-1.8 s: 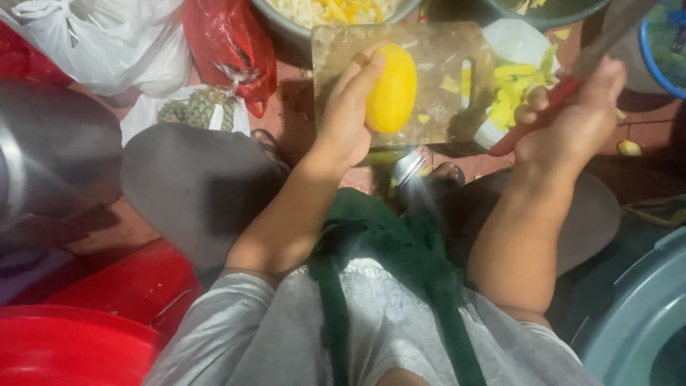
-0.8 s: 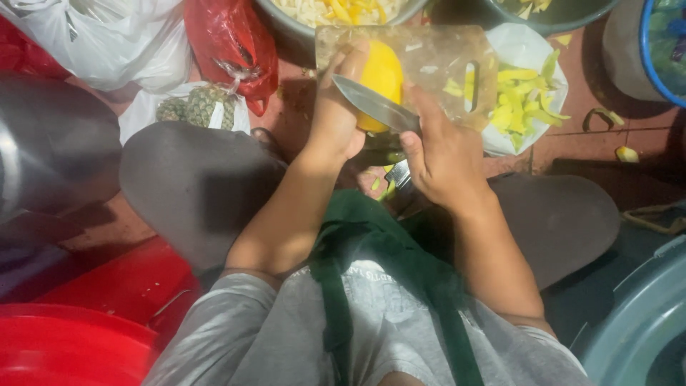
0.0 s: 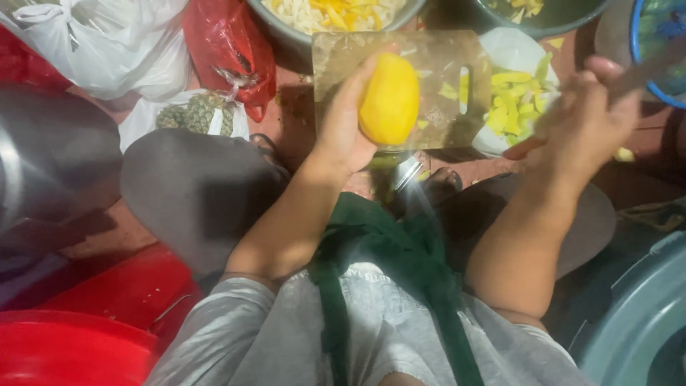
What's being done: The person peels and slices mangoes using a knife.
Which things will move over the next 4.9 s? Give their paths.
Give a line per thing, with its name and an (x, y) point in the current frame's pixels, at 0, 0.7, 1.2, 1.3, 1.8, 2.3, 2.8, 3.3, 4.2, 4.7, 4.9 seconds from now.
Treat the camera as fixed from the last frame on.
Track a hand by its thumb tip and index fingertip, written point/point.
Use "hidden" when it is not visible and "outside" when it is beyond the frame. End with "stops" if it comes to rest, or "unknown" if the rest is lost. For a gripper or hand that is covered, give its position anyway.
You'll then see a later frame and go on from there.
red-handled knife: (622, 86) (443, 109) (458, 108) (456, 106) (434, 79) (452, 73) (395, 121) (382, 132) (400, 123) (373, 77) (383, 72)
peeled mango: (389, 99) (358, 74) (401, 89) (401, 88) (406, 85) (409, 111) (373, 73) (369, 72) (387, 89) (393, 94) (404, 100)
left hand: (367, 66)/(396, 46) (354, 59)/(338, 24) (411, 104)/(393, 61) (410, 103)/(387, 67) (416, 99)/(384, 71) (410, 83)/(423, 66) (342, 40)/(376, 47) (341, 36)/(373, 46) (361, 63)/(380, 36) (361, 72)/(380, 40) (378, 92)/(399, 49)
right hand: (593, 74)/(600, 62) (452, 129)/(448, 130) (465, 141)/(473, 109) (467, 145)/(469, 113) (427, 116)/(436, 105) (434, 99)/(436, 83) (421, 140)/(423, 107) (410, 147)/(410, 108) (417, 139)/(427, 94) (424, 129)/(436, 87) (428, 122)/(440, 81)

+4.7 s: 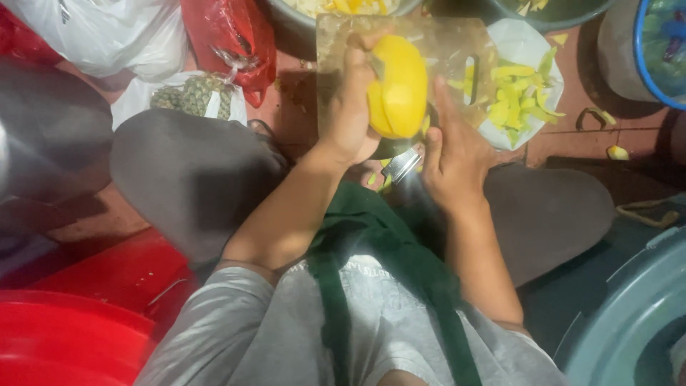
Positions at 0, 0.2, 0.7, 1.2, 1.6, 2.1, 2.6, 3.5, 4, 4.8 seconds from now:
red-handled knife: (379, 69) (390, 63) (379, 73) (381, 60) (420, 59) (466, 61) (381, 123) (373, 105) (388, 82) (425, 76)
peeled mango: (398, 87) (409, 94) (399, 93) (398, 94) (406, 113) (395, 94) (371, 68) (392, 90) (389, 101) (380, 89)
left hand: (367, 63)/(387, 31) (384, 84)/(406, 41) (416, 101)/(405, 59) (414, 95)/(402, 64) (421, 114)/(408, 82) (408, 83)/(399, 67) (354, 36)/(367, 34) (384, 58)/(394, 51) (383, 64)/(394, 59) (389, 65)/(387, 60)
right hand: (429, 124)/(443, 81) (434, 117)/(447, 76) (426, 122)/(439, 78) (422, 110)/(434, 68) (438, 96)/(452, 60) (419, 100)/(432, 81) (407, 142)/(412, 104) (405, 132)/(423, 91) (425, 121)/(438, 77) (439, 105)/(442, 81)

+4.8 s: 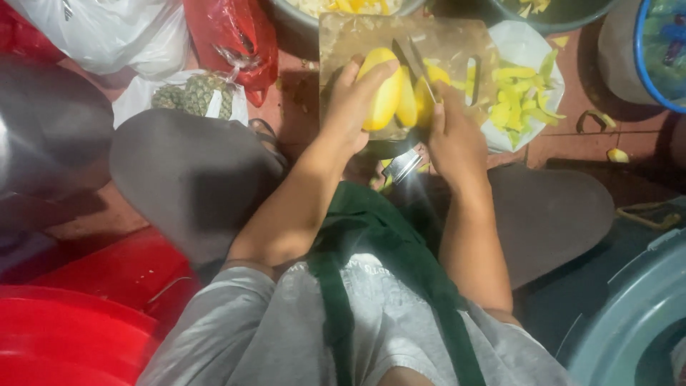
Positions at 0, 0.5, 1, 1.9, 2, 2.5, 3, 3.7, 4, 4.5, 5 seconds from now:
red-handled knife: (424, 75) (375, 122) (365, 132) (377, 88) (379, 89) (382, 75) (373, 84) (433, 67) (437, 57) (465, 49) (370, 127)
peeled mango: (379, 88) (362, 77) (372, 75) (396, 95) (397, 95) (401, 89) (392, 87) (393, 94) (409, 82) (375, 81) (371, 73)
long mango slice: hidden hidden hidden hidden hidden hidden hidden hidden hidden (439, 76) (433, 63)
left hand: (388, 63)/(386, 59) (343, 43)/(356, 50) (346, 42)/(371, 48) (375, 58)/(407, 52) (375, 60)/(408, 55) (378, 103)/(397, 31) (404, 105)/(401, 46) (405, 102)/(396, 59) (409, 111)/(405, 59) (367, 47)/(371, 36) (350, 25)/(362, 28)
right hand: (438, 103)/(441, 79) (401, 145)/(399, 104) (391, 148)/(394, 106) (414, 125)/(428, 81) (416, 126)/(430, 80) (420, 121)/(433, 79) (413, 125)/(428, 81) (439, 100)/(459, 60) (412, 93)/(425, 62) (439, 80)/(470, 62) (393, 141)/(398, 101)

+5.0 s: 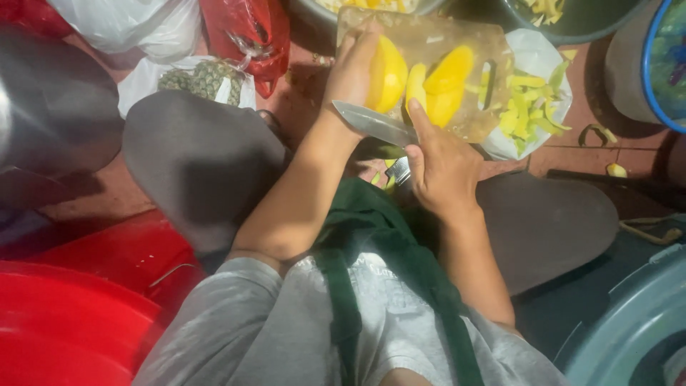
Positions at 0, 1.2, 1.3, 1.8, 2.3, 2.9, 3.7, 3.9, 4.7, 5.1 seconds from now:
red-handled knife: (384, 128) (392, 123) (389, 126) (388, 128) (393, 119) (389, 110) (390, 97) (392, 94) (391, 81) (396, 79)
peeled mango: (386, 75) (391, 65) (390, 67) (393, 75) (393, 73) (394, 78) (406, 99) (408, 102) (405, 96) (407, 101)
left hand: (370, 26)/(381, 30) (357, 25)/(383, 12) (357, 24)/(382, 15) (360, 28)/(392, 26) (348, 31)/(382, 26) (350, 33)/(386, 32) (387, 45)/(427, 54) (395, 49)/(435, 57) (385, 57)/(412, 55) (394, 59)/(418, 60)
right hand: (406, 143)/(413, 104) (413, 141)/(423, 101) (408, 142)/(423, 102) (412, 141)/(429, 99) (415, 138)/(434, 97) (420, 139)/(431, 98) (429, 135)/(441, 93) (431, 130)/(444, 89) (422, 125)/(438, 85) (424, 126)/(440, 88)

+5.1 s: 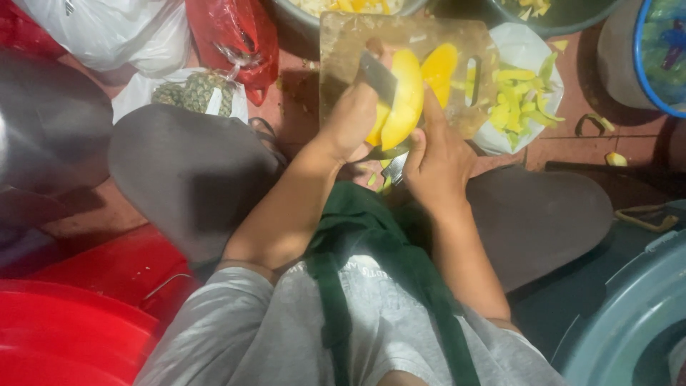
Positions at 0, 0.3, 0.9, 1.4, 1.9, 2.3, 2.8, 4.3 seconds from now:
red-handled knife: (383, 79) (384, 75) (372, 78) (385, 75) (488, 54) (436, 51) (416, 70) (378, 88)
peeled mango: (397, 101) (393, 100) (388, 95) (399, 102) (380, 82) (397, 90) (373, 78) (392, 95)
curved mango wedge: hidden hidden hidden hidden hidden (415, 80) (396, 72) (396, 72)
left hand: (381, 59)/(406, 59) (370, 54)/(404, 55) (413, 98)/(405, 76) (419, 112)/(418, 107) (402, 89)/(391, 57) (400, 68)/(401, 55) (356, 39)/(368, 40) (384, 52)/(404, 54)
right hand: (413, 124)/(428, 86) (417, 122)/(428, 82) (409, 122)/(416, 77) (420, 116)/(427, 75) (463, 101)/(484, 66) (405, 87)/(416, 71) (419, 111)/(425, 80) (409, 120)/(419, 74)

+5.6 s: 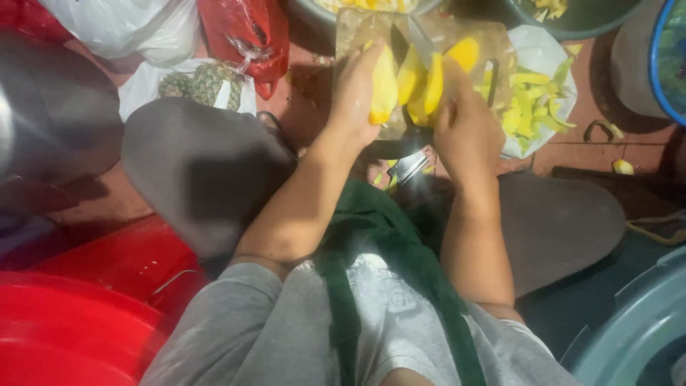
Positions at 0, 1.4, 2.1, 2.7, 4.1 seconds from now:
red-handled knife: (427, 51) (426, 71) (426, 84) (442, 50) (414, 76)
peeled mango: (383, 86) (396, 102) (414, 104) (426, 111) (412, 123)
left hand: (376, 42)/(385, 48) (383, 53)/(408, 59) (435, 108)/(435, 62) (436, 104)/(454, 91) (416, 86)/(422, 89)
right hand: (445, 100)/(451, 63) (431, 99)/(434, 74) (448, 115)/(457, 71) (458, 89)/(441, 75) (435, 111)/(441, 71)

